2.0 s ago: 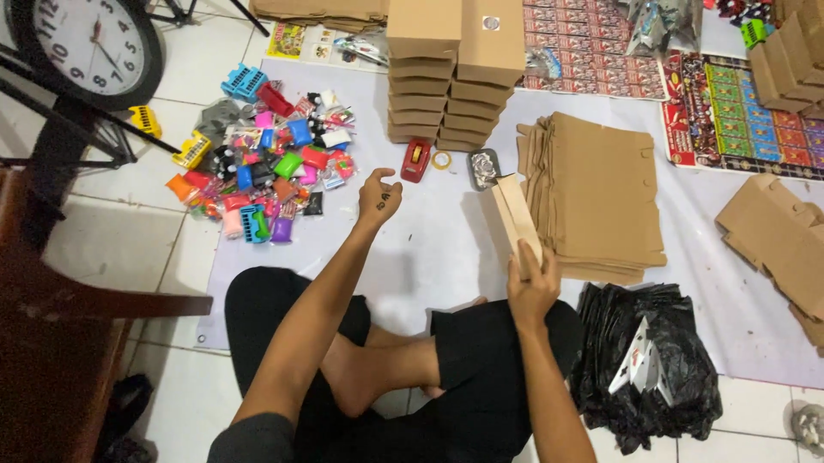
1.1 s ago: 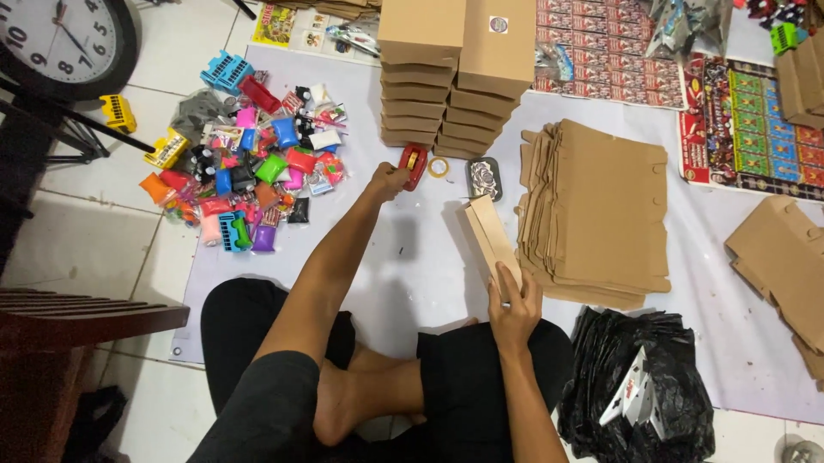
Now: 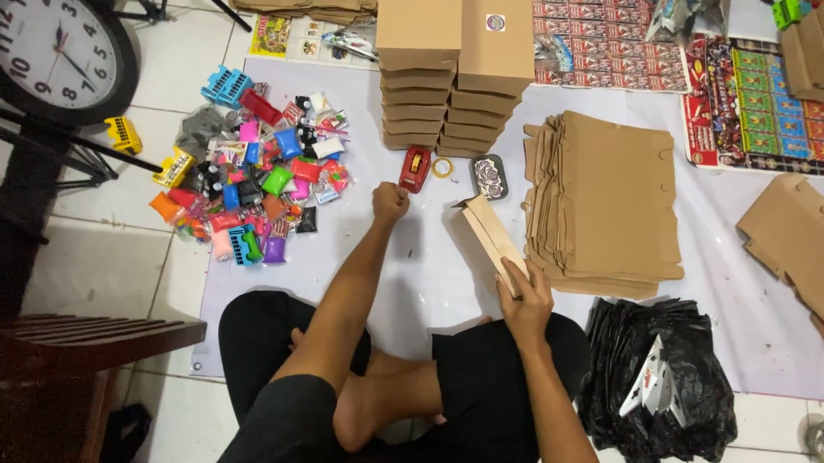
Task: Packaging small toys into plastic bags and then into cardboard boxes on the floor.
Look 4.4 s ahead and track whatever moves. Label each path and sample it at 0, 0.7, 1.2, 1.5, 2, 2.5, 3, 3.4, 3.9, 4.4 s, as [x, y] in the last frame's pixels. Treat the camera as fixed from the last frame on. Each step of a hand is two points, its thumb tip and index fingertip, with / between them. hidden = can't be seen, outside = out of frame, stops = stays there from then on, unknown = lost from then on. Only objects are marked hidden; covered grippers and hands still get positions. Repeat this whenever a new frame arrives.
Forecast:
closed brown cardboard box with round sticker: [493, 240] [499, 259] [493, 308] [489, 314] [491, 315] [492, 316] [476, 327] [471, 338] [457, 337] [447, 321]
left hand: [402, 190]/[401, 196] [427, 279]/[436, 270] [463, 334]/[453, 280] [460, 336]/[447, 296] [457, 340]/[443, 295] [461, 340]/[438, 289] [473, 352]/[443, 282] [451, 324]/[449, 298] [455, 361]/[434, 286] [319, 290]/[354, 254]
right hand: [498, 277]/[503, 261] [523, 295]/[519, 291] [508, 344]/[499, 351] [507, 352]/[496, 359] [512, 353]/[502, 365] [511, 360]/[497, 363] [506, 369]/[496, 369] [495, 373]/[488, 372] [490, 379]/[480, 370] [486, 385]/[478, 381]

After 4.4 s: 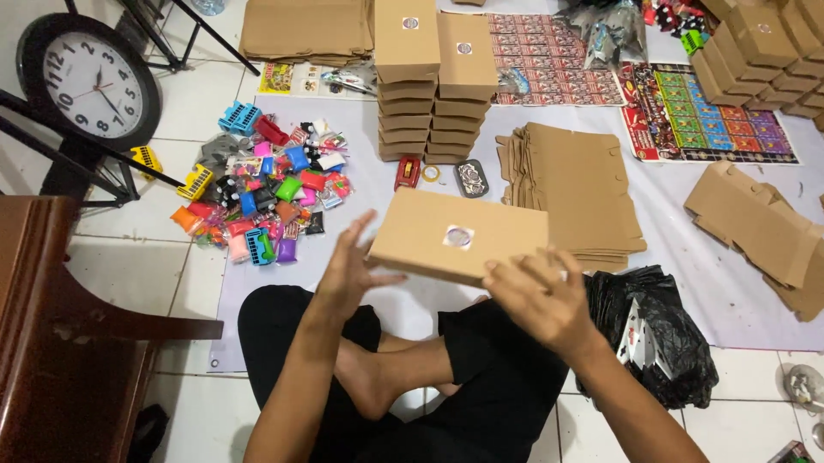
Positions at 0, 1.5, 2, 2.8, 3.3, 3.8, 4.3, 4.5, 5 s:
closed brown cardboard box with round sticker: [458, 237] [509, 20] [480, 30] [478, 31] [477, 28] [475, 30] [467, 29] stops
left hand: [353, 222]/[373, 211] [395, 19]/outside [416, 45]/[381, 14] [438, 42]/[432, 18] [441, 40]/[436, 12] [441, 42]/[435, 12] [438, 31]/[424, 0] [408, 52]/[399, 24] [359, 155]/[348, 138]
right hand: [495, 287]/[488, 278] [539, 22]/[533, 26] [510, 34]/[515, 28] [507, 38]/[513, 23] [475, 34]/[493, 16] [455, 32]/[475, 9] [498, 16]/outside [535, 55]/[548, 43] [517, 168]/[532, 158]

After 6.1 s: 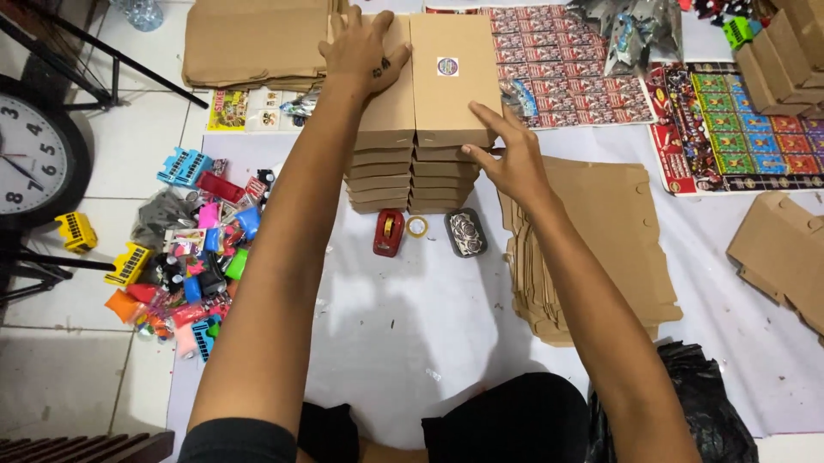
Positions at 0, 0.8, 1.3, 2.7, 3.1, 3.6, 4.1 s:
foldable brown cardboard box blank: [610, 238] [610, 238] [610, 238] [606, 247] [548, 377] [479, 424] outside
left hand: [403, 46]/[387, 13] [313, 226]/[289, 199] [388, 358]/[387, 345] [398, 348]/[385, 341] [417, 377]/[423, 346] [390, 396]/[400, 370] [340, 462]/[347, 422]
right hand: [467, 151]/[473, 103] [516, 143]/[539, 102] [569, 294]/[567, 282] [630, 258]/[626, 267] outside/[536, 460] outside/[552, 456] outside

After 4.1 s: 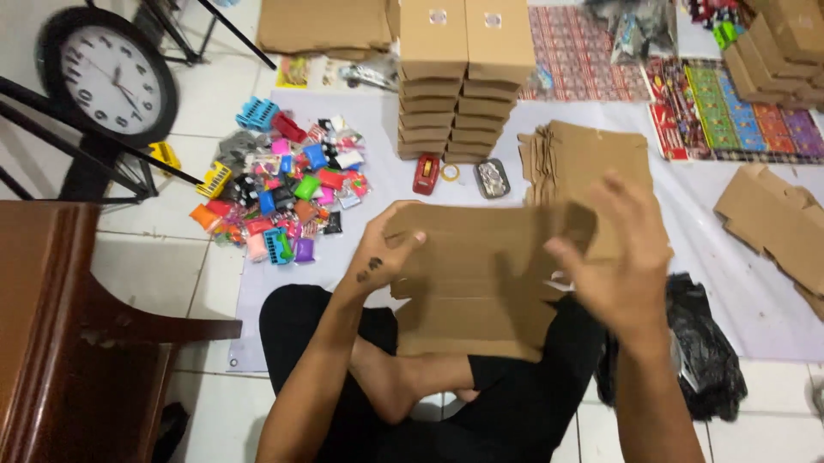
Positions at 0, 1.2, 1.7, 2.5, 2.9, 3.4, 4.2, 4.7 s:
foldable brown cardboard box blank: [474, 277] [446, 261] [473, 261] [462, 314] [465, 290] [435, 266] [419, 273] [426, 272]
left hand: [419, 240]/[425, 213] [439, 237]/[438, 227] [490, 277]/[474, 240] [499, 277]/[492, 282] [479, 274]/[475, 274] [477, 273]/[466, 253] [468, 278]/[470, 277] [473, 280]/[476, 276]
right hand: [552, 247]/[593, 190] [516, 352]/[509, 324] [488, 322]/[519, 266] [496, 329]/[490, 286] [510, 298]/[509, 293] [514, 255]/[513, 269] [504, 265]/[503, 275] [504, 269]/[502, 282]

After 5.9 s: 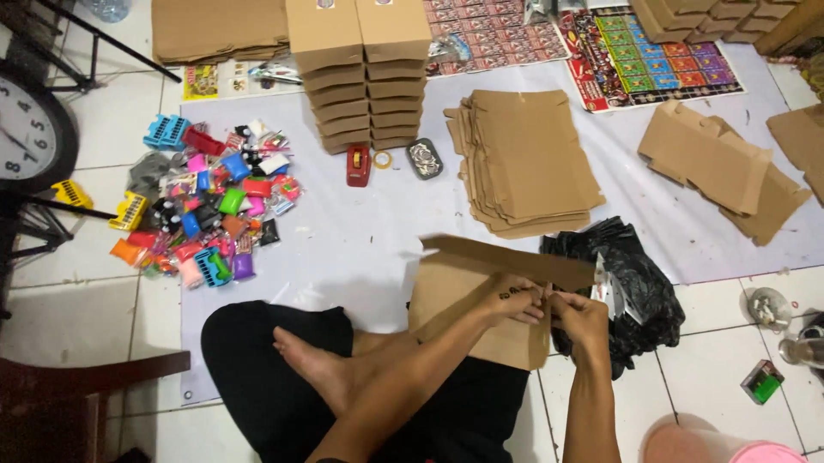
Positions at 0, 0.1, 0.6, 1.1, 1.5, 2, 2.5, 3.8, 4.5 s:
foldable brown cardboard box blank: [496, 296] [502, 289] [509, 275] [511, 247] [439, 216] [390, 218] [457, 269] [436, 257] [444, 268]
left hand: [540, 298]/[541, 293] [542, 293]/[536, 291] [537, 294]/[534, 292] [448, 268]/[422, 237] [374, 246]/[390, 216] [336, 260]/[363, 235] [352, 269]/[358, 264] [376, 269]/[367, 269] [379, 262]/[375, 260]
right hand: [553, 298]/[552, 296] [552, 296]/[554, 295] [550, 286]/[549, 292] [538, 277]/[533, 279] [467, 242]/[488, 219] [413, 224]/[420, 211] [391, 246]/[401, 233] [409, 260]/[419, 245] [406, 252]/[402, 250]

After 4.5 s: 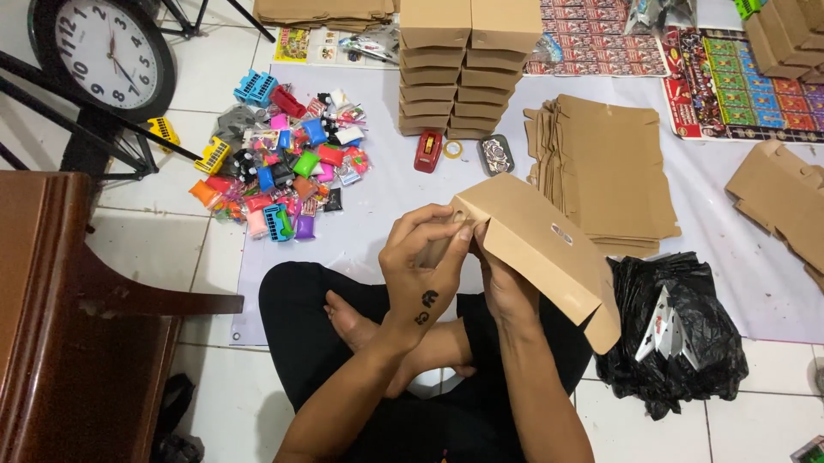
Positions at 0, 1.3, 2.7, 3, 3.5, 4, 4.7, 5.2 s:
foldable brown cardboard box blank: [528, 247] [531, 251] [516, 244] [505, 238] [528, 257] [514, 245] [496, 224] [504, 256]
left hand: [470, 228]/[466, 226] [478, 232]/[476, 223] [479, 230]/[481, 225] [478, 228]/[480, 224] [486, 231]/[484, 223] [493, 248]/[492, 233] [497, 274]/[498, 246] [487, 289]/[473, 256]
right hand: [486, 228]/[482, 225] [495, 232]/[494, 224] [508, 236]/[502, 229] [501, 233]/[490, 216] [498, 227]/[489, 215] [496, 217]/[489, 209] [482, 218]/[500, 204] [488, 214]/[488, 230]

